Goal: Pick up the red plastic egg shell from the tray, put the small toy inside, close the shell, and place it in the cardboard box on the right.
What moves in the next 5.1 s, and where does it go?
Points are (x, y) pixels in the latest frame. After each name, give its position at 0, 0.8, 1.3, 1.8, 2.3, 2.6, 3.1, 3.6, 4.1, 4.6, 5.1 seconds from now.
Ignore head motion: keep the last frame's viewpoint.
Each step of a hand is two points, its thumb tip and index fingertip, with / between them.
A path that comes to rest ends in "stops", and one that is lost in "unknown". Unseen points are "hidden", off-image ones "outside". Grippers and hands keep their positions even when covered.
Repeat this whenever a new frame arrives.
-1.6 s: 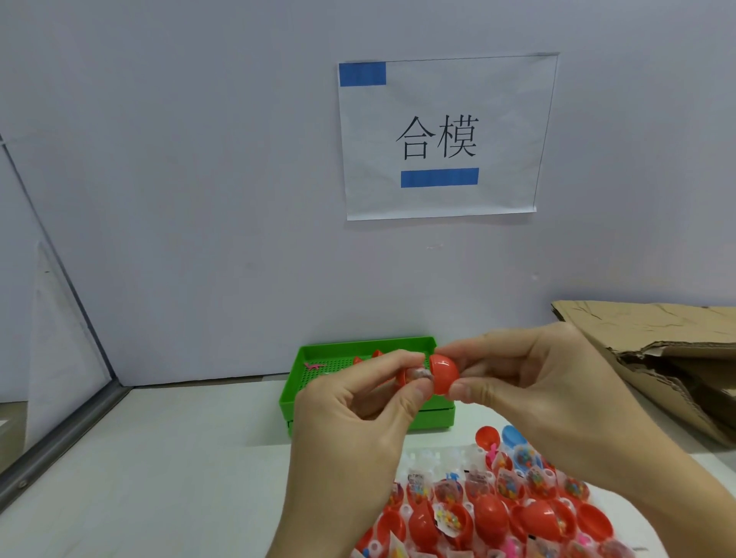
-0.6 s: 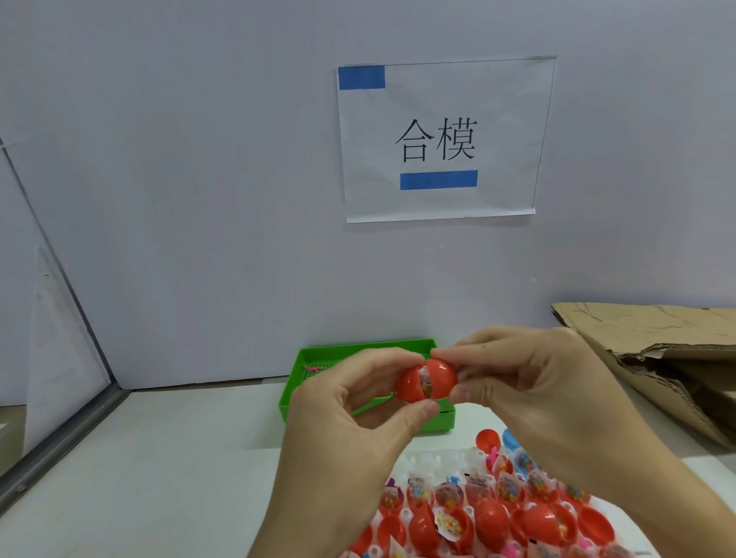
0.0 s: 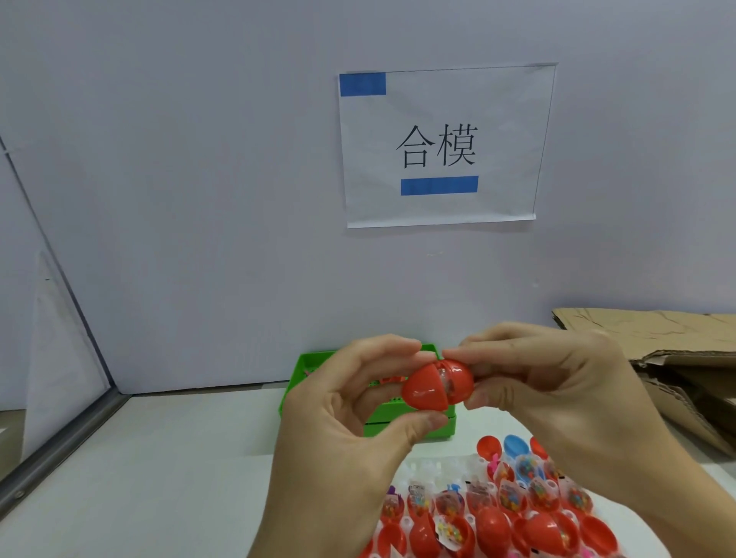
red plastic egg shell with toy: (437, 384) (437, 384) (435, 387) (425, 386) (416, 392) (418, 390) (410, 386) (419, 401) (402, 381) (409, 379) (410, 390)
left hand: (469, 432)/(434, 348) (457, 422)/(448, 360) (444, 416)/(439, 339) (457, 416)/(443, 350) (438, 414)/(440, 364) (438, 397)/(437, 374) (439, 410)/(429, 356) (400, 419)/(432, 372) (435, 394)/(428, 349) (433, 395)/(422, 358) (427, 418)/(430, 368)
right hand: (461, 398)/(441, 361) (464, 398)/(441, 361) (454, 401)/(432, 365) (442, 403)/(425, 372) (432, 393)/(410, 372) (429, 392)/(410, 372) (438, 396)/(412, 375) (431, 405)/(416, 394) (416, 381)/(402, 369) (429, 387)/(418, 361) (433, 390)/(406, 369)

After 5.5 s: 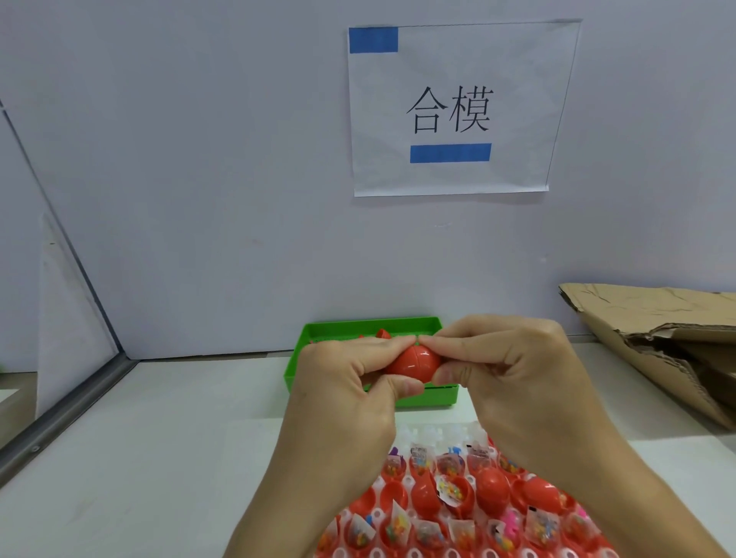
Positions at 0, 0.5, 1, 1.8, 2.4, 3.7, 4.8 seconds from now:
red plastic egg shell with toy: (413, 364) (414, 354) (426, 345) (411, 334) (411, 338) (420, 345) (416, 346)
left hand: (413, 374)/(438, 340) (423, 363)/(446, 330) (441, 365)/(435, 321) (443, 343)/(428, 309) (431, 345)/(419, 316) (422, 352)/(433, 315) (404, 345)/(430, 318)
right hand: (432, 365)/(411, 349) (428, 357)/(411, 329) (451, 336)/(426, 319) (432, 354)/(431, 324) (406, 339)/(399, 321) (420, 362)/(410, 327) (418, 321)/(380, 331)

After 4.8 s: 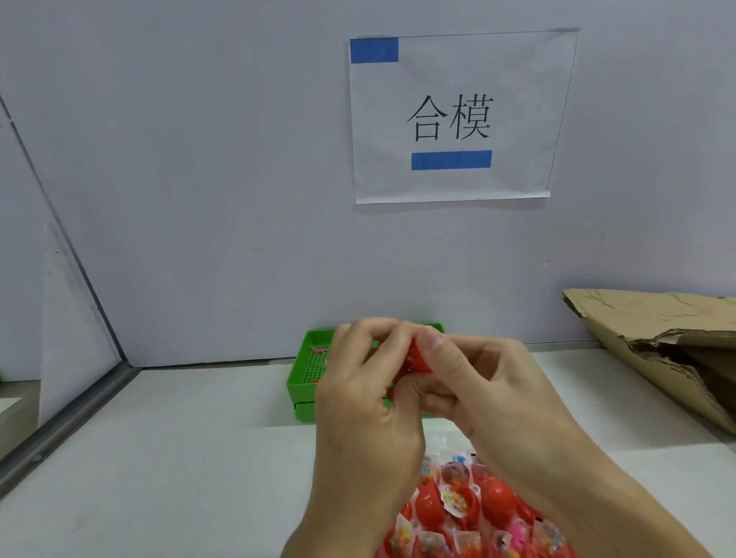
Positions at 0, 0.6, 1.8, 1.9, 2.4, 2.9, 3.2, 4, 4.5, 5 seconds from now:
red plastic egg shell with toy: (419, 354) (412, 340) (428, 349) (429, 346) (419, 349) (428, 351) (428, 344) (438, 352) (431, 348) (432, 361)
left hand: (407, 353)/(433, 325) (434, 340)/(438, 328) (469, 377)/(440, 326) (460, 377)/(440, 324) (465, 352)/(428, 330) (466, 371)/(439, 332) (438, 360)/(432, 323) (424, 342)/(455, 356) (440, 351)/(450, 346) (451, 377)/(439, 346)
right hand: (421, 329)/(382, 339) (464, 296)/(384, 361) (452, 337)/(428, 329) (457, 338)/(428, 326) (440, 320)/(406, 372) (437, 332)/(407, 349) (450, 334)/(407, 336) (433, 376)/(414, 319) (434, 376)/(413, 318) (431, 352)/(427, 348)

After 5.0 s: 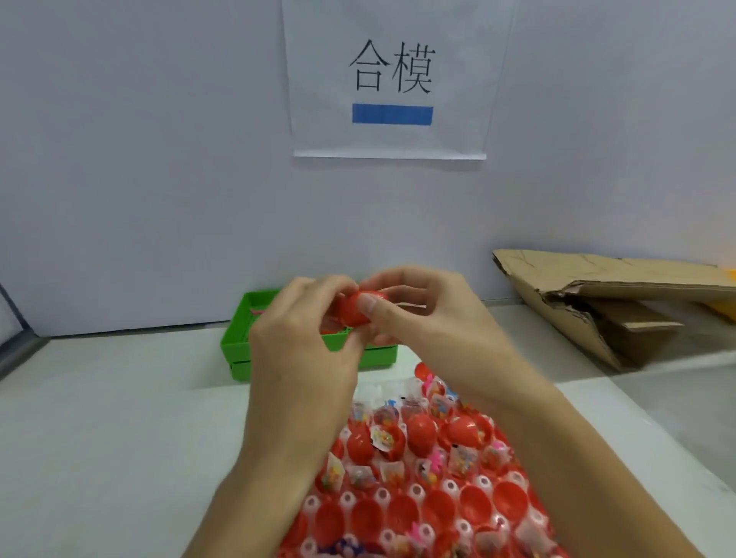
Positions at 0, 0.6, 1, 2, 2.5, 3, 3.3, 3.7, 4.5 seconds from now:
red plastic egg shell with toy: (360, 307) (526, 254) (554, 267) hidden hidden hidden hidden hidden hidden
red plastic egg shell with pink toy: (429, 382) (429, 382) (429, 382) (429, 382) (429, 382) (428, 364) (393, 322) (367, 313) (375, 313)
left hand: (377, 322)/(366, 292) (375, 315)/(343, 267) (358, 320)/(343, 285) (350, 354)/(354, 351) (359, 354)/(367, 347) (365, 352)/(370, 317) (405, 362)/(365, 307) (384, 333)/(368, 319) (396, 327)/(387, 305)
right hand: (359, 299)/(355, 295) (520, 253)/(527, 250) (568, 263)/(560, 244) (447, 345)/(440, 353) (442, 366)/(408, 359) (433, 351)/(408, 351) (404, 313)/(389, 315) (385, 314)/(380, 314) (370, 322)/(358, 308)

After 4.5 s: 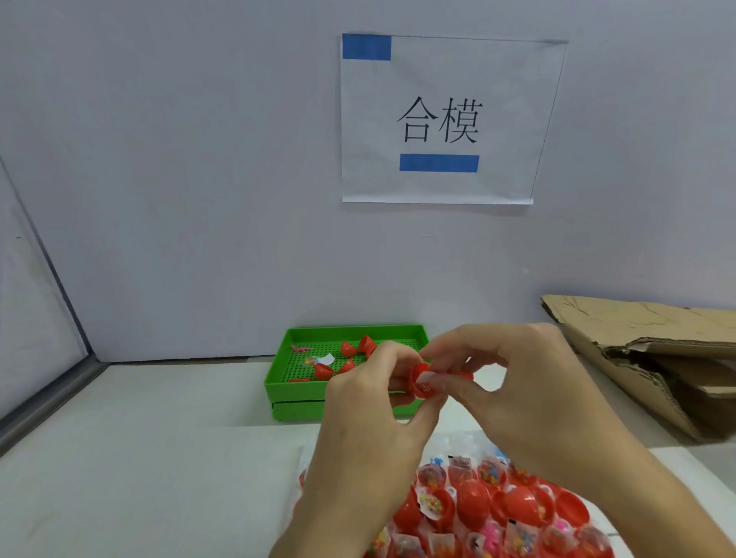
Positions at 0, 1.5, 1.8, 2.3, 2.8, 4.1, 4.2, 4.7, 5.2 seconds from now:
red plastic egg shell with pink toy: (437, 379) (443, 354) (445, 355) (437, 356) (437, 342) (435, 351) (433, 351) (430, 352) (426, 355)
left hand: (451, 387)/(443, 364) (438, 367)/(446, 352) (440, 370)/(455, 354) (443, 366)/(454, 340) (441, 367)/(436, 313) (452, 387)/(443, 318) (450, 380)/(444, 320) (444, 382)/(443, 324) (439, 383)/(441, 327)
right hand: (424, 379)/(413, 366) (480, 365)/(459, 329) (467, 357)/(455, 331) (447, 366)/(427, 330) (449, 365)/(442, 321) (452, 366)/(443, 327) (449, 367)/(440, 329) (447, 362)/(439, 325) (445, 367)/(430, 337)

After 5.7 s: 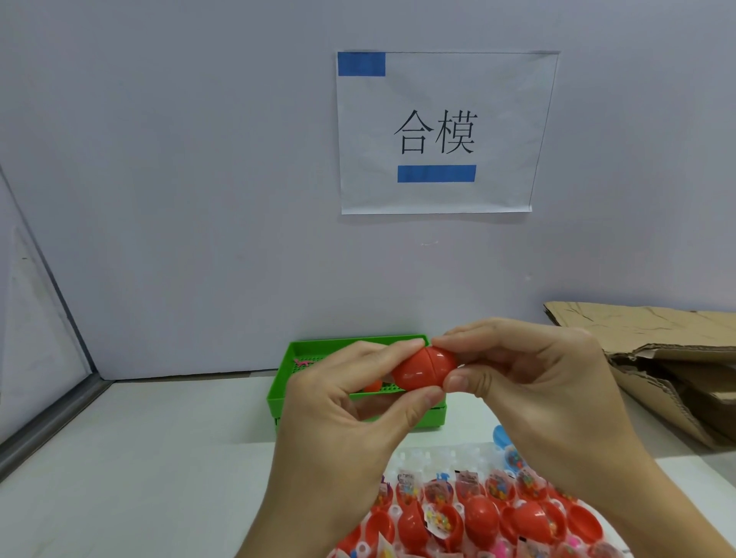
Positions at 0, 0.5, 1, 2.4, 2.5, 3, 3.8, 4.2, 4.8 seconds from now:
left hand: (445, 397)/(437, 333) (448, 398)/(444, 339) (439, 403)/(445, 353) (452, 393)/(443, 340) (452, 395)/(442, 339) (418, 398)/(433, 359) (470, 408)/(462, 340) (427, 394)/(451, 340) (441, 379)/(459, 344)
right hand: (446, 381)/(438, 346) (444, 385)/(438, 354) (442, 393)/(430, 361) (446, 374)/(432, 339) (449, 377)/(433, 341) (432, 381)/(418, 355) (461, 386)/(450, 351) (435, 388)/(433, 368) (449, 380)/(427, 335)

